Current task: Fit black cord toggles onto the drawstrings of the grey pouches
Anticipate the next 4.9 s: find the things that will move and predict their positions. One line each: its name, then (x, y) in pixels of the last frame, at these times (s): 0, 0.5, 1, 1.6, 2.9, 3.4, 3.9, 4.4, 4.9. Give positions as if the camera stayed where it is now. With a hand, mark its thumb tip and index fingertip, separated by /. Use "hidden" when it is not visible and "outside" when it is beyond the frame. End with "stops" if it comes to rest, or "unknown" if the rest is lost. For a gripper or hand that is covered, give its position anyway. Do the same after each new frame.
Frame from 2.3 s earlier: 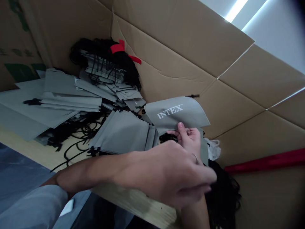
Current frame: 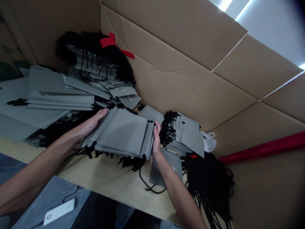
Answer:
grey INTEX drawstring pouch: (125, 131) (127, 132) (129, 131) (131, 132) (133, 131) (133, 131) hidden hidden hidden
grey pouch with black drawstring: (152, 114) (152, 114) (152, 114) (152, 114) (152, 114) (152, 115) (166, 106) (162, 149) (175, 163)
right hand: (156, 128)/(155, 120) (155, 124)/(155, 118) (152, 126)/(154, 118) (152, 125)/(155, 117) (154, 123)/(157, 118) (150, 129)/(152, 126) (168, 115)/(167, 113) (179, 160)/(177, 158) (192, 143)/(193, 142)

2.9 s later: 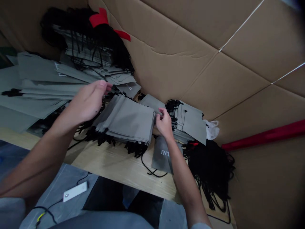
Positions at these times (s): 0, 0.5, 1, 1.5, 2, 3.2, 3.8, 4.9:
grey pouch with black drawstring: (152, 103) (153, 104) (167, 94) (163, 135) (178, 148) (182, 148) (179, 150) (184, 146)
left hand: (104, 81)/(113, 86) (141, 35)/(145, 74) (168, 96)/(148, 114) (180, 116)/(179, 108) (192, 125)/(187, 133) (181, 134)/(185, 137) (181, 130)/(188, 131) (178, 139)/(186, 133)
right hand: (155, 112)/(157, 107) (151, 119)/(153, 116) (169, 103)/(168, 101) (178, 146)/(177, 143) (194, 129)/(195, 127) (190, 133)/(187, 135) (188, 131)/(190, 130) (198, 129)/(198, 128)

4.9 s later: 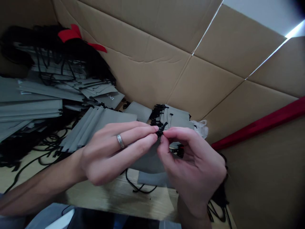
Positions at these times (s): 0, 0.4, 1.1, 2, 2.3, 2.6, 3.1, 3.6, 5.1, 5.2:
grey pouch with black drawstring: (149, 162) (148, 163) (150, 165) (151, 166) (150, 166) (148, 164) (149, 165) (152, 167) (139, 187) (138, 189)
left hand: (146, 152)/(155, 144) (153, 142)/(154, 143) (150, 142)/(155, 140) (150, 144)/(152, 147) (155, 143)/(161, 137) (161, 139)/(162, 135) (164, 143)/(165, 141) (164, 153)/(165, 141) (152, 155)/(148, 166) (152, 155)/(148, 166)
right hand: (167, 137)/(162, 138) (161, 140)/(157, 140) (166, 137)/(160, 141) (163, 145)/(164, 144) (164, 142)/(164, 140) (163, 141)/(167, 127) (166, 139)/(167, 134) (170, 138)/(169, 139) (160, 155)/(161, 152) (160, 156)/(161, 152)

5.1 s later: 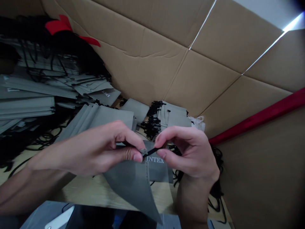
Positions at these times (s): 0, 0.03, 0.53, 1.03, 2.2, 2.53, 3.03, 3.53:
grey pouch with black drawstring: (133, 183) (132, 186) (145, 158) (149, 163) (148, 158) (150, 160) (149, 160) (146, 173)
left hand: (146, 152)/(143, 163) (146, 152)/(143, 163) (155, 141)/(159, 142) (147, 145)/(153, 144) (141, 151)/(159, 145) (143, 151)/(149, 139) (154, 140)/(157, 129) (154, 146)/(152, 156)
right hand: (155, 152)/(155, 148) (155, 152)/(156, 148) (150, 149)/(169, 137) (162, 140)/(160, 141) (163, 139)/(163, 136) (162, 138)/(161, 137) (165, 138)/(166, 136) (155, 157)/(157, 141)

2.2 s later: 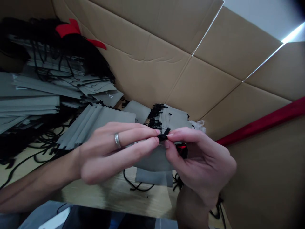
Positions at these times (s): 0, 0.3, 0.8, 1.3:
grey pouch with black drawstring: (152, 160) (153, 162) (153, 162) (149, 175)
left hand: (146, 153)/(163, 148) (146, 153)/(153, 141) (158, 143)/(161, 132) (158, 149)/(155, 158)
right hand: (167, 142)/(167, 139) (165, 141)/(165, 140) (169, 142)/(171, 139) (158, 159)/(161, 144)

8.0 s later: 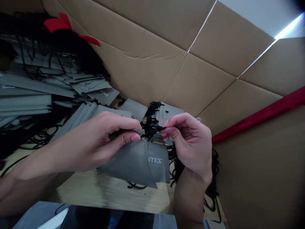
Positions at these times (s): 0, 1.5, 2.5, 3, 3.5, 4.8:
grey pouch with black drawstring: (131, 160) (134, 142) (140, 156) (150, 162) (151, 181) (144, 185)
left hand: (140, 135)/(127, 147) (145, 135)/(149, 131) (157, 151)/(153, 142) (153, 142)/(141, 155) (160, 147)/(142, 161) (150, 149)/(137, 167)
right hand: (164, 126)/(166, 129) (156, 133)/(150, 135) (159, 130)/(159, 132) (155, 140)/(157, 121) (168, 133)/(170, 132) (162, 143)/(167, 140)

